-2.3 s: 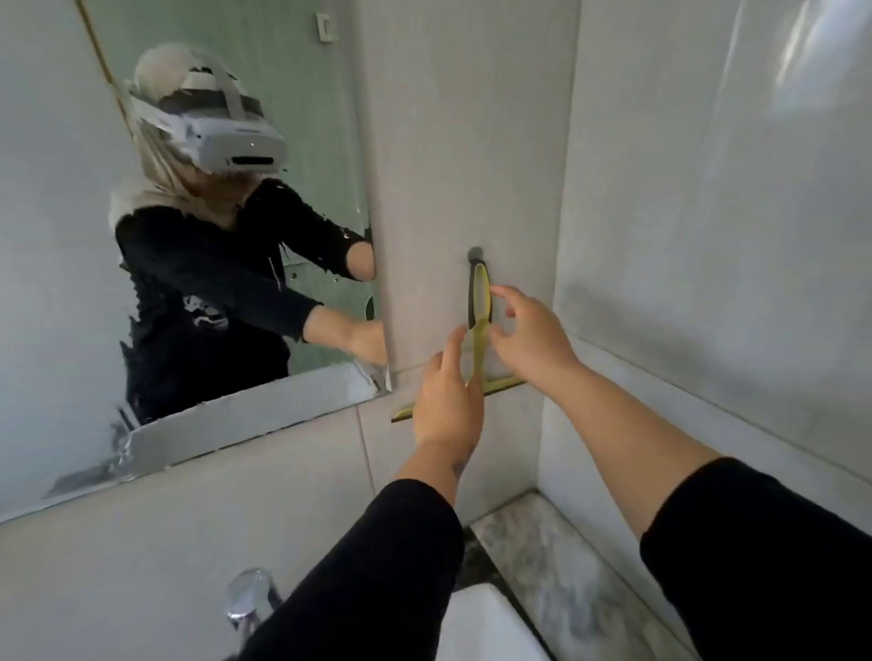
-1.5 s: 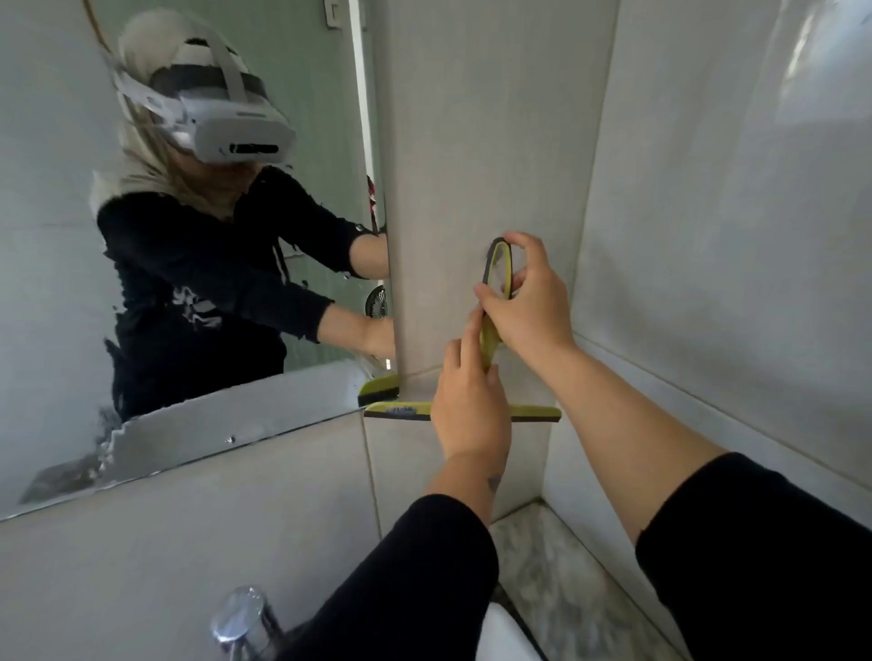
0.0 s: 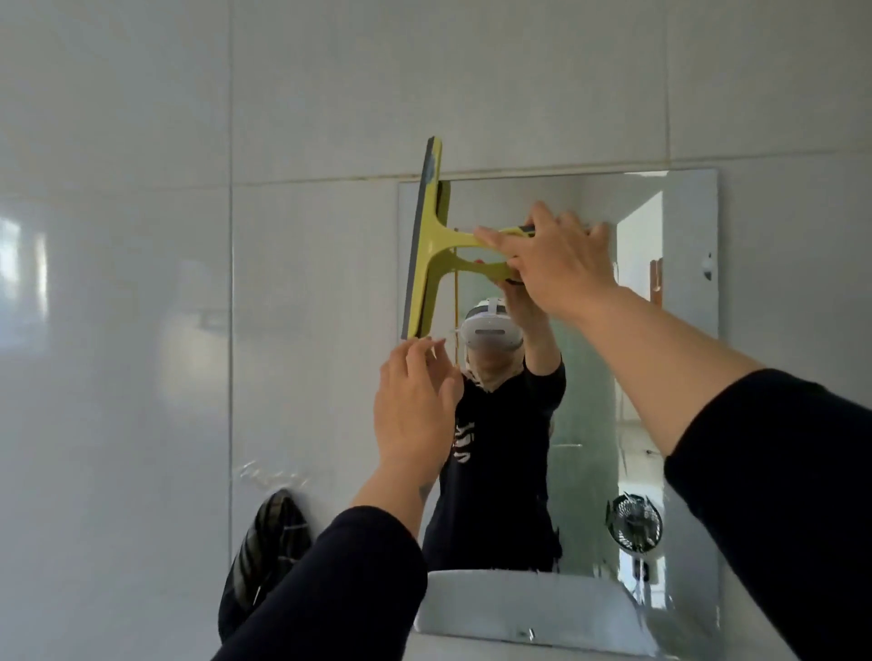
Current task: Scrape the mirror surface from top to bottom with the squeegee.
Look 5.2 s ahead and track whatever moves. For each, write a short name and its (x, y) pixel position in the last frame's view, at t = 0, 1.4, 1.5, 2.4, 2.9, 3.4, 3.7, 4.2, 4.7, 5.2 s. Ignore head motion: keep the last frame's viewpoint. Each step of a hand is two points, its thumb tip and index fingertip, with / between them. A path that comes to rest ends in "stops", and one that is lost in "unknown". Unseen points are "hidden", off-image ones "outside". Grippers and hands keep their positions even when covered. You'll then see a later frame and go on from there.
yellow-green squeegee: (447, 238) (629, 216) (645, 219) (486, 275) (518, 283) (649, 302) (663, 352) (518, 359) (486, 384) (586, 387)
left hand: (451, 374)/(433, 341) (486, 394)/(442, 341) (485, 393)/(442, 341) (489, 393)/(442, 342) (491, 395)/(447, 348) (495, 430)/(439, 382) (495, 430)/(440, 381) (467, 430)/(423, 381) (464, 458)/(415, 411) (492, 487)/(449, 425)
right hand: (512, 248)/(475, 216) (671, 253)/(661, 217) (672, 261)/(671, 221) (487, 322)/(499, 275) (569, 315)/(545, 276) (689, 353)/(675, 310) (652, 406)/(670, 360) (506, 419)/(528, 367) (548, 429)/(508, 388) (655, 433)/(615, 384)

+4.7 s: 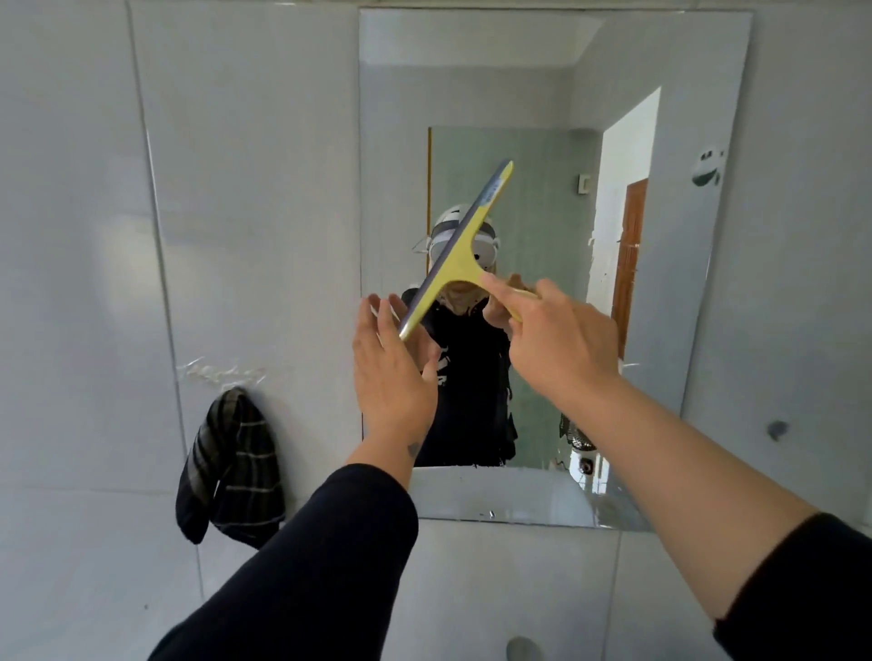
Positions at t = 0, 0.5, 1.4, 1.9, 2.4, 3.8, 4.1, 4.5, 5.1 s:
yellow-green squeegee: (461, 266) (570, 270) (571, 338) (444, 347) (518, 357) (509, 425) (437, 432) (495, 454) (632, 477)
left hand: (433, 349)/(380, 298) (461, 379)/(417, 316) (442, 380)/(400, 316) (401, 401)/(360, 338) (461, 425)/(420, 359) (407, 400)/(394, 361) (393, 426)/(378, 392) (444, 466)/(429, 426) (472, 473)/(458, 425)
right hand: (525, 314)/(485, 271) (638, 318)/(602, 266) (541, 389)/(574, 343) (459, 417)/(458, 355) (590, 412)/(547, 355) (493, 492)/(514, 436) (462, 510)/(450, 443) (572, 512)/(519, 454) (642, 553)/(646, 493)

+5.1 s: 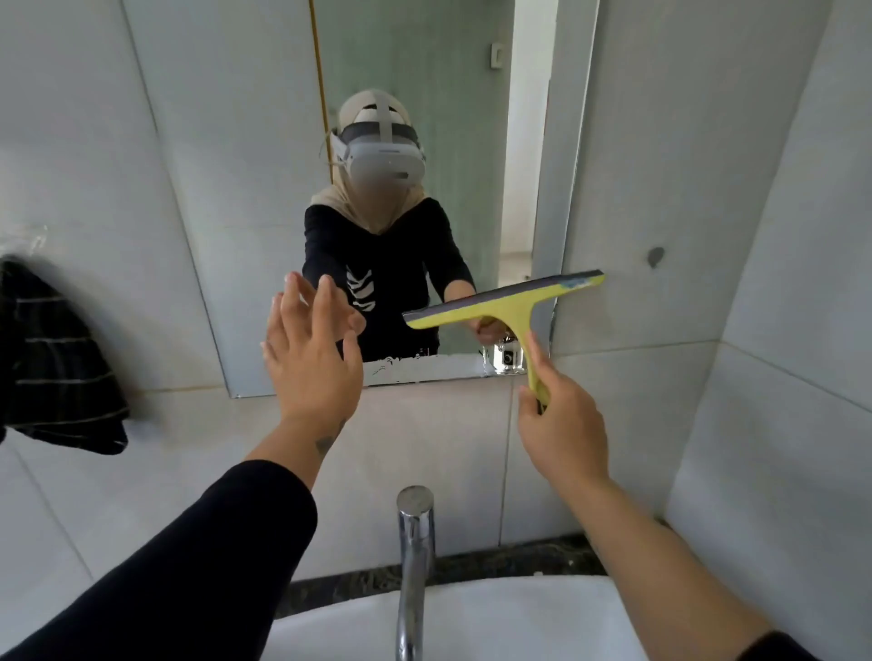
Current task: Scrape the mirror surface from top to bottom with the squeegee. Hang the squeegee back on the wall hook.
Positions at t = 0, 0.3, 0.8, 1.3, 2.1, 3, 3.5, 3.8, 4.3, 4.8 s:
yellow-green squeegee: (515, 311) (498, 362) (375, 385) (362, 413) (548, 427) (657, 350) (647, 334) (641, 345) (634, 354) (634, 354)
left hand: (348, 333)/(324, 281) (333, 338)/(314, 287) (247, 374)/(222, 325) (298, 418)/(283, 368) (531, 423)/(544, 385) (642, 390)/(650, 327) (654, 400)/(637, 321) (638, 398)/(631, 332) (458, 394)/(469, 382) (103, 378)/(130, 350)
right hand: (524, 384)/(528, 325) (469, 417)/(499, 370) (345, 451)/(377, 396) (361, 481)/(371, 416) (577, 437)/(552, 399) (656, 285)/(688, 265) (635, 280)/(657, 260) (628, 299)/(662, 263) (487, 347)/(487, 336) (150, 321)/(156, 307)

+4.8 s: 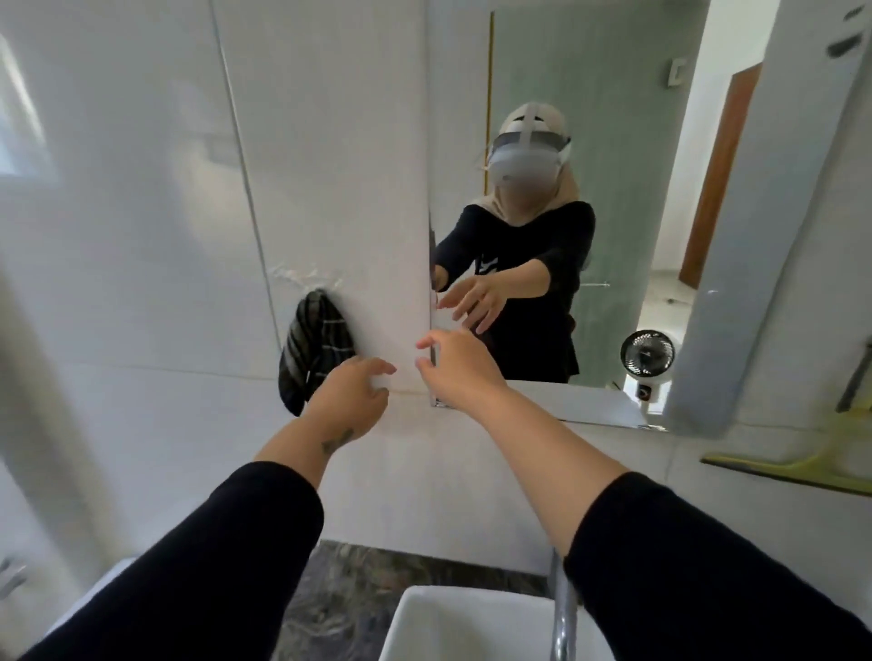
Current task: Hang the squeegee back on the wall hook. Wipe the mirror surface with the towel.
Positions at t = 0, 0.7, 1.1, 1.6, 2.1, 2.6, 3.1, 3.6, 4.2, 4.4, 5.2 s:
dark plaid towel: (315, 348) (328, 351) (400, 243) outside outside outside outside outside (622, 96) (708, 78) (673, 135)
left hand: (383, 387)/(394, 367) (320, 345)/(306, 296) (388, 206)/(380, 148) (455, 89)/(439, 36) (485, 124)/(452, 58) (493, 143)/(449, 56) (488, 147)/(447, 62) (490, 142)/(451, 58) (502, 174)/(466, 112) (517, 179)/(475, 115) (520, 152)/(481, 113)
right hand: (417, 354)/(416, 341) (332, 331)/(334, 294) (394, 192)/(402, 131) outside outside outside outside outside (574, 88)/(564, 15) (681, 57)/outside (648, 120)/(680, 49)

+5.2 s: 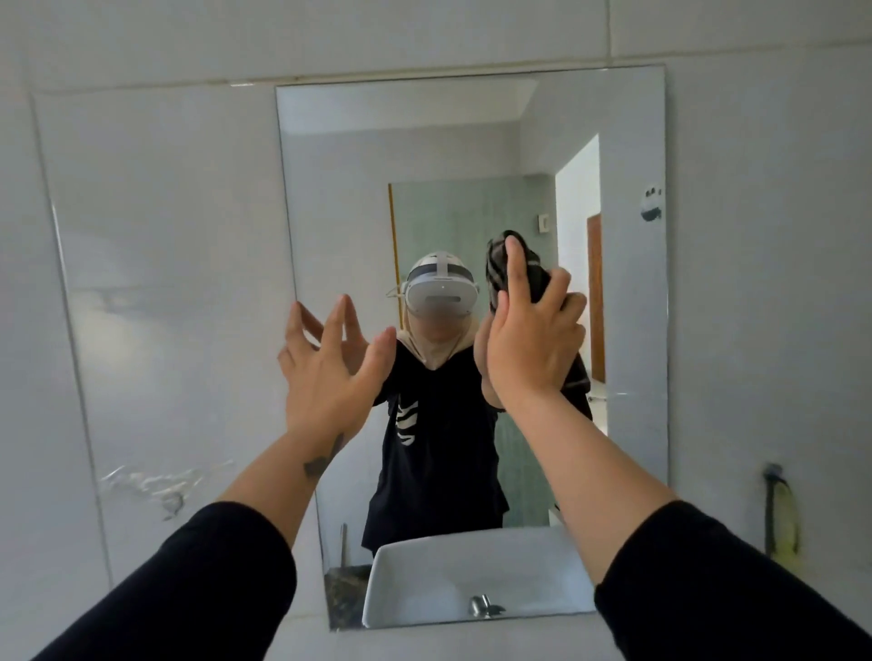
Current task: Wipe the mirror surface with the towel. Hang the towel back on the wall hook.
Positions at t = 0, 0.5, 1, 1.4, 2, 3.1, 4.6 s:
dark plaid towel: (531, 303) (389, 381) (526, 389) (630, 436) (445, 470) (605, 545) (165, 587)
left hand: (387, 331)/(346, 293) (302, 364)/(285, 337) (374, 483)/(377, 408) (389, 492)/(386, 421) (332, 535)/(313, 470) (354, 605)/(310, 539) (127, 533)/(131, 520)
right hand: (505, 293)/(517, 238) (351, 393)/(304, 332) (495, 385)/(486, 335) (626, 420)/(652, 379) (402, 460)/(390, 405) (598, 534)/(613, 491) (180, 537)/(167, 492)

